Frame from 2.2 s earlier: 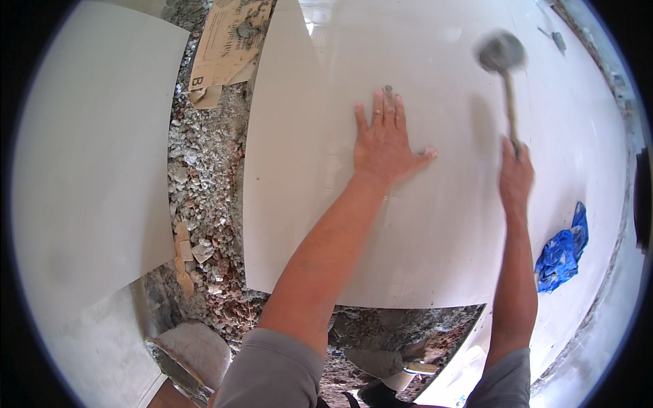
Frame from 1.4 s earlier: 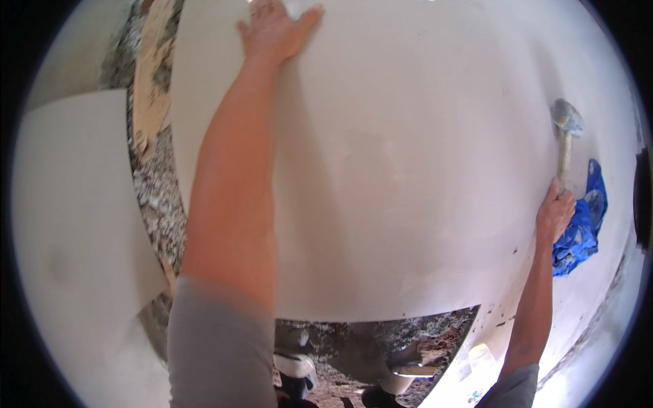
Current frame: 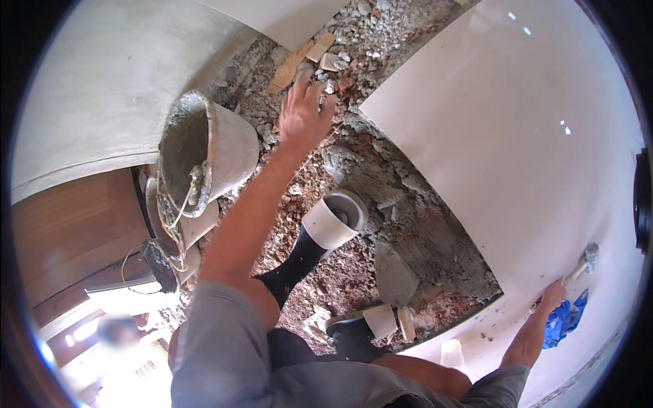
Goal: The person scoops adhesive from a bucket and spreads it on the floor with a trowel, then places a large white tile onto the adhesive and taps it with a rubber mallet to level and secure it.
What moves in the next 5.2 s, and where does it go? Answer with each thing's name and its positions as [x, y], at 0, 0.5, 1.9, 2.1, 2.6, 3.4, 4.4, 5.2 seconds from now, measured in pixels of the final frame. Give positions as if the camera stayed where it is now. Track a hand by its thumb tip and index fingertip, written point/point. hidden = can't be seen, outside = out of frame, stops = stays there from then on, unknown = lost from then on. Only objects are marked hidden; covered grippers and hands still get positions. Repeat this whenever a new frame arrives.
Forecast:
rubber mallet with wooden handle: [581, 268] [577, 271] [521, 143] [521, 143] [515, 139] [498, 148] stops
left hand: [334, 102]/[324, 87] [228, 241]/[222, 226] [281, 245]/[280, 235] [277, 249]/[275, 239] [272, 234]/[272, 227] [245, 253]/[243, 246] [178, 406]/[177, 399] outside
right hand: [564, 276]/[559, 292] [563, 280]/[558, 292] [509, 178]/[525, 199] [506, 179]/[524, 201] [499, 177]/[517, 195] [435, 321]/[449, 315] outside outside

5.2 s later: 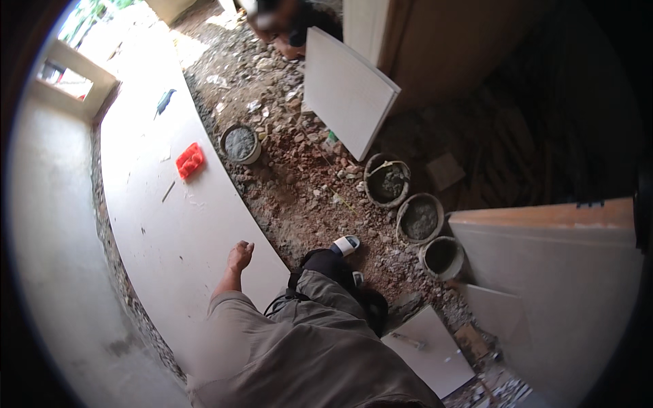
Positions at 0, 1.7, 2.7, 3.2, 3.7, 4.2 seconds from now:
left hand: [253, 247]/[248, 249] [209, 201]/[214, 209] [147, 65]/[148, 71] [158, 75]/[159, 79] [139, 48]/[139, 52] [152, 20]/[152, 22]
right hand: [399, 365]/[393, 371] [278, 75]/[290, 79] [228, 37]/[235, 40] [208, 8]/[214, 9] [188, 6]/[191, 6] [183, 2]/[186, 2]

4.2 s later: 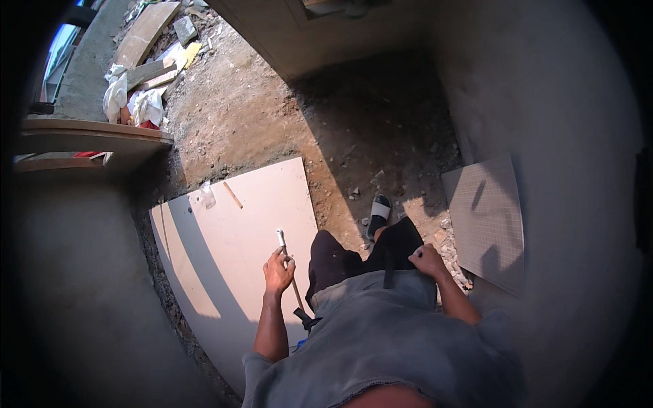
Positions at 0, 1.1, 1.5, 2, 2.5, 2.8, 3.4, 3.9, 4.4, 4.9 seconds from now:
thin white guide string: hidden hidden [392, 108] [391, 106] [389, 99] stops
left hand: [293, 263]/[289, 260] [340, 92]/[342, 89] [377, 78]/[377, 72] [380, 82]/[375, 73] [382, 77]/[382, 74] stops
right hand: [411, 260]/[416, 260] [398, 112]/[399, 118] [392, 104]/[396, 110] [391, 105]/[395, 109] [391, 104]/[394, 108] [391, 105]/[392, 108] [390, 106]/[392, 108] [384, 76]/[389, 79] stops

